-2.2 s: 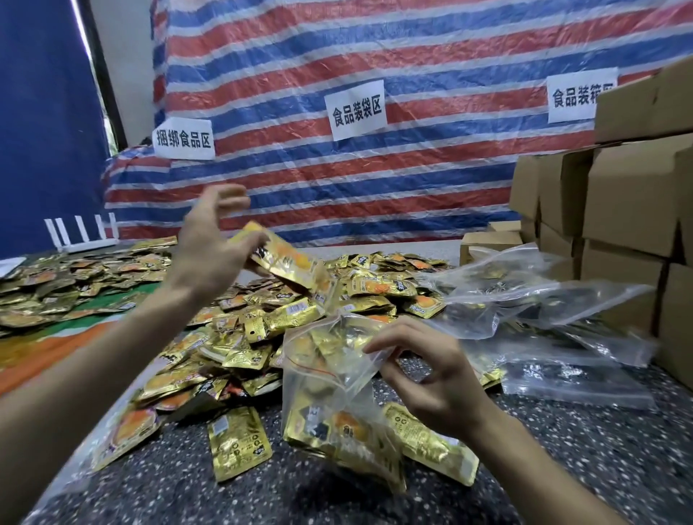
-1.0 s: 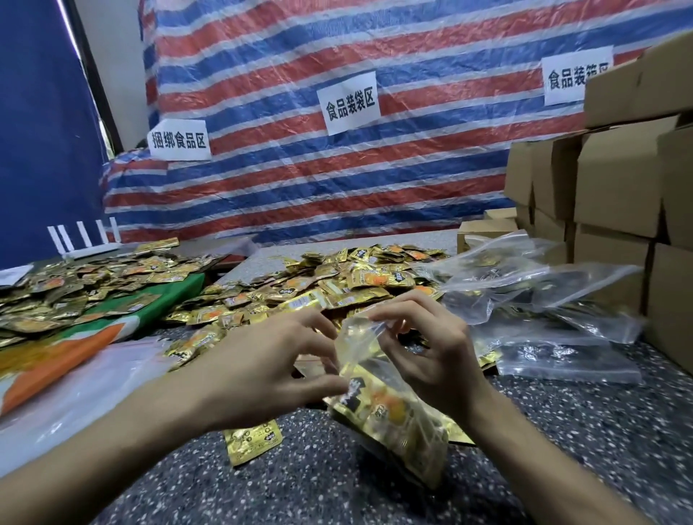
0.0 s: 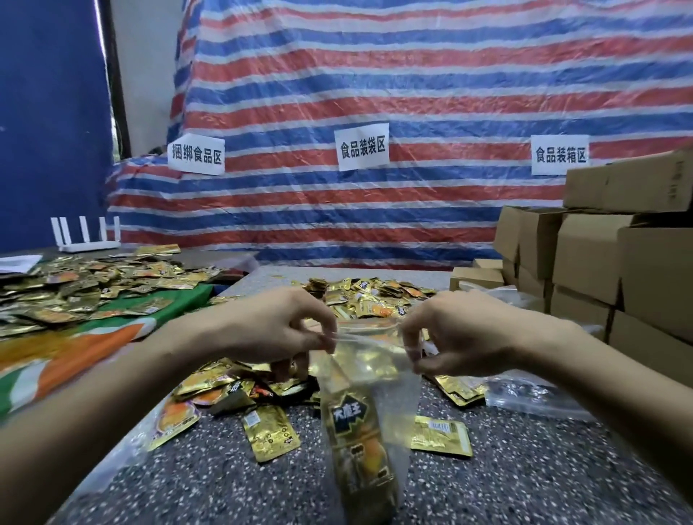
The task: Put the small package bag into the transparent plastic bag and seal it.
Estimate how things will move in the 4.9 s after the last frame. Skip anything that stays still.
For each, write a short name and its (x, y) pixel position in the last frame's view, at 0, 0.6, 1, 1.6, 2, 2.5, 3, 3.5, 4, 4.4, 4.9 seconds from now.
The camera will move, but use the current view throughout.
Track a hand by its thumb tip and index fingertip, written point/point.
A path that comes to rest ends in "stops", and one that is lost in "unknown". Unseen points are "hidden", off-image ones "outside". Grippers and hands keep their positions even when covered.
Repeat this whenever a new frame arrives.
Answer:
clear zip bag: (368, 420) (378, 430) (367, 404) (362, 401) (361, 400) (360, 399) (337, 408) (333, 415) (344, 406) (360, 407) (366, 407)
bundle of gold snack packets: (361, 449) (367, 457) (353, 436) (338, 433) (340, 427) (337, 430) (330, 438) (327, 441) (326, 440) (330, 440) (333, 439)
left hand: (338, 344)/(342, 353) (341, 330)/(347, 334) (331, 325)/(340, 303) (323, 309)/(318, 293) (312, 322)/(299, 301) (310, 324)/(289, 308) (320, 322)/(304, 312) (327, 327)/(319, 330) (319, 321)/(322, 335) (313, 321)/(319, 334) (308, 323)/(316, 336)
right hand: (408, 363)/(416, 359) (437, 368)/(432, 354) (437, 355)/(436, 353) (440, 342)/(442, 335) (440, 350)/(435, 339) (437, 337)/(430, 311) (321, 326)/(328, 319) (325, 324)/(324, 330) (362, 332)/(365, 335) (415, 340)/(417, 346) (444, 352)/(454, 356)

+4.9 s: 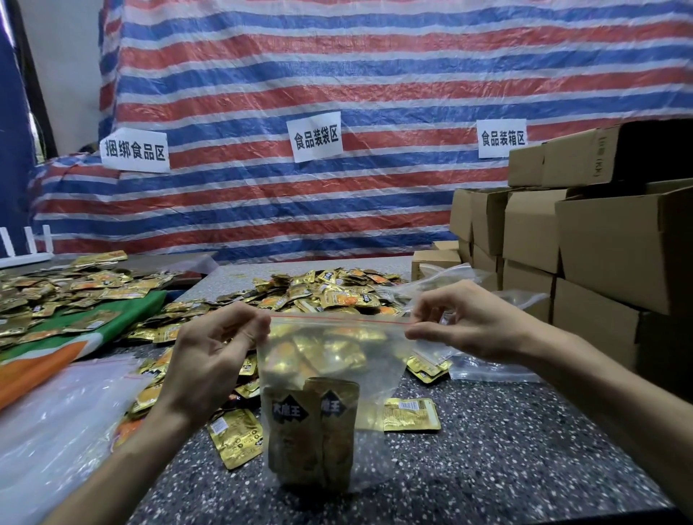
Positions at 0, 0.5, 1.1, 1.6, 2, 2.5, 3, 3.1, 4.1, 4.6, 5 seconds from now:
clear zip bag: (327, 398) (333, 404) (420, 198) (433, 286) (412, 294) stops
bundle of gold snack packets: (298, 435) (310, 435) (406, 223) (431, 282) (395, 296) stops
clear zip bag: hidden hidden hidden hidden hidden (17, 457) (191, 341) (263, 332) (315, 378) (305, 375) (315, 385)
bundle of gold snack packets: hidden hidden hidden hidden hidden hidden hidden hidden hidden (365, 283) (326, 338)
left hand: (266, 320)/(275, 332) (302, 314)/(311, 315) (357, 330)/(352, 305) (356, 369)/(359, 360) (284, 392)/(291, 389) (64, 433)/(67, 431) (203, 325)/(196, 339) (278, 334)/(270, 342) (286, 354)/(300, 373) (279, 354)/(295, 366) (284, 354)/(302, 369)
right hand: (405, 334)/(414, 337) (383, 422)/(362, 336) (427, 203)/(437, 229) (434, 297)/(448, 276) (347, 365)/(347, 357) (355, 368)/(355, 366) (354, 367)/(358, 356) (359, 355)/(355, 359) (337, 381)/(330, 355) (389, 271)/(382, 277) (344, 316)/(340, 324)

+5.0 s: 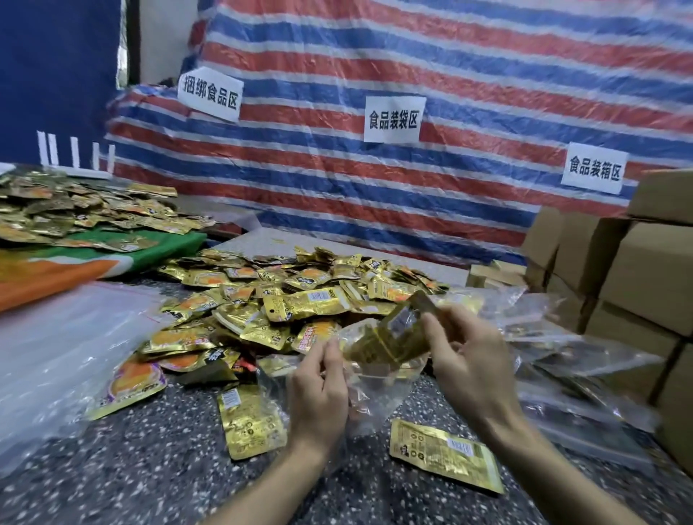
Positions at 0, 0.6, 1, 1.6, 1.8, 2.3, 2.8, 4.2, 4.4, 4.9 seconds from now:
clear zip bag: (363, 390) (373, 402) (408, 387) (433, 392) (421, 395) (420, 418) (426, 410) (437, 406) (441, 411) (438, 429)
bundle of gold snack packets: (392, 336) (363, 422) (396, 412) (414, 420) (412, 417) (415, 442) (418, 434) (436, 459) (434, 473) (442, 494)
bundle of gold snack packets: hidden hidden hidden (333, 327) (359, 301) (439, 261) (446, 294) (426, 289) (417, 274) (440, 388)
left hand: (333, 340)/(348, 364) (347, 331)/(362, 371) (330, 298)/(338, 290) (313, 329)/(340, 316) (346, 268)/(361, 262) (431, 180)/(424, 212) (453, 246)/(455, 260) (427, 244)/(436, 252) (418, 218)/(420, 234) (460, 265)/(418, 325)
right hand: (421, 315)/(414, 324) (407, 318)/(397, 323) (477, 324)/(445, 297) (451, 342)/(448, 337) (438, 349)/(442, 336) (448, 350)/(443, 347) (470, 343)/(475, 334) (446, 309)/(462, 311) (452, 307)/(468, 309) (463, 299)/(483, 305)

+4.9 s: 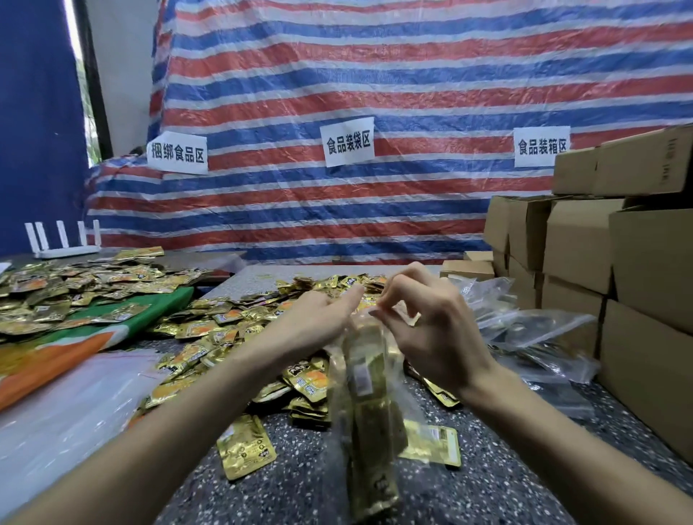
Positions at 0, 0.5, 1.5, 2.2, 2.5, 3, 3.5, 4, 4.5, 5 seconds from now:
clear zip bag: (368, 417) (366, 421) (334, 415) (325, 416) (318, 422) (316, 426) (328, 413) (247, 392) (341, 393) (456, 347)
bundle of gold snack packets: (374, 465) (348, 461) (305, 447) (298, 448) (288, 451) (290, 456) (296, 451) (216, 421) (332, 425) (440, 382)
bundle of gold snack packets: (367, 384) (381, 421) (359, 446) (361, 430) (351, 433) (353, 438) (359, 445) (263, 409) (345, 407) (449, 373)
left hand: (368, 285)/(353, 337) (321, 312)/(331, 321) (279, 327)/(283, 311) (304, 331)/(291, 314) (296, 334)/(280, 319) (295, 323)/(300, 339) (290, 317)/(297, 331) (170, 302)/(183, 307) (333, 290)/(343, 304) (403, 326)/(403, 318)
right hand: (371, 312)/(386, 314) (390, 346)/(397, 346) (415, 333)/(399, 328) (321, 336)/(325, 305) (304, 331)/(298, 331) (301, 329)/(307, 332) (362, 331)/(365, 334) (502, 379)/(504, 382) (360, 443)/(375, 333) (473, 337)/(461, 324)

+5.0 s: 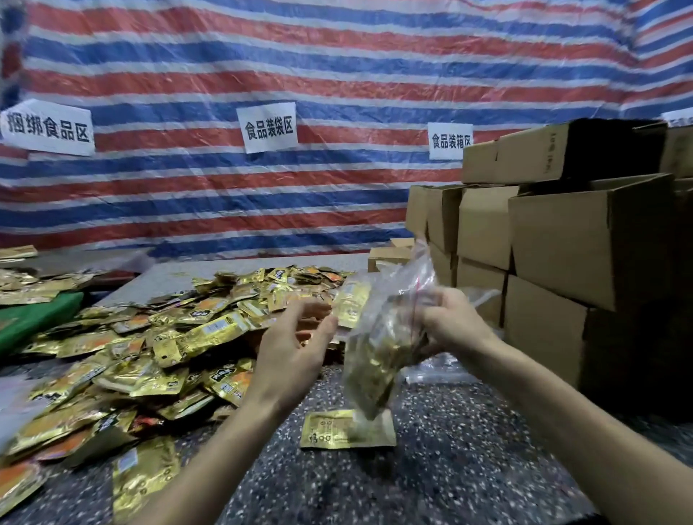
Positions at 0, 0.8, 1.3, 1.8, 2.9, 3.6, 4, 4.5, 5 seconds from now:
clear zip bag: (388, 330) (418, 298) stops
bundle of gold snack packets: (374, 368) (427, 298) stops
bundle of gold snack packets: (381, 357) (431, 293) stops
clear zip bag: hidden hidden hidden outside (229, 414) (231, 414) (232, 418) (233, 424) (242, 414)
left hand: (335, 315)/(334, 306) (307, 369)/(313, 362) (123, 398)/(129, 379) outside (280, 456)/(278, 446) (255, 403)/(254, 434) (252, 409)/(248, 424) (257, 416)/(247, 430) (226, 416)/(218, 428)
right hand: (402, 319)/(391, 308) (363, 314)/(353, 277) (284, 399)/(263, 389) (286, 401)/(263, 392) (256, 407)/(269, 415) (253, 432)/(259, 433) (249, 433)/(257, 444) (244, 436)/(252, 439) (290, 379)/(300, 395)

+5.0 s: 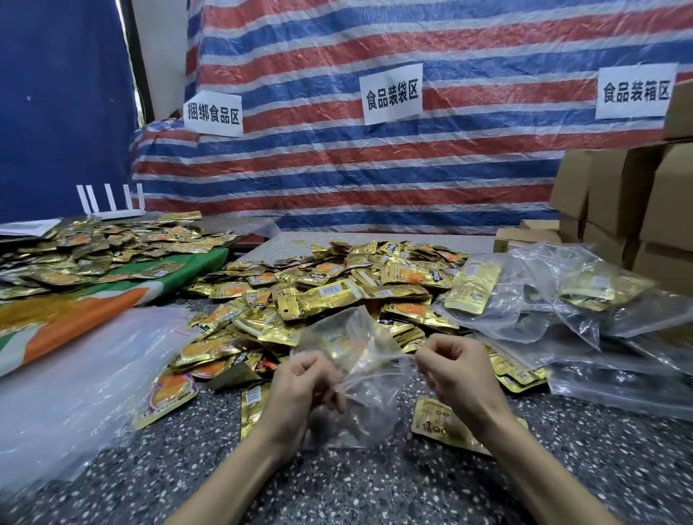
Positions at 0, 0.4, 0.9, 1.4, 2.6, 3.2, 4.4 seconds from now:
clear zip bag: (355, 381) (336, 420) (358, 385) (354, 403) (315, 443) (332, 441) (420, 402)
bundle of gold and black snack packets: (323, 298) (323, 298) (323, 298) (316, 294) (316, 337) (326, 347) (382, 288)
left hand: (340, 379)/(332, 390) (339, 371)/(338, 379) (329, 302)/(321, 317) (309, 304)/(306, 292) (344, 292)/(327, 284) (354, 302)/(334, 281) (368, 232)/(392, 289)
right hand: (408, 357)/(420, 376) (383, 401)/(354, 386) (432, 369)/(420, 362) (417, 369)/(400, 367) (362, 388)/(364, 378) (381, 380)/(377, 380) (355, 326)/(397, 282)

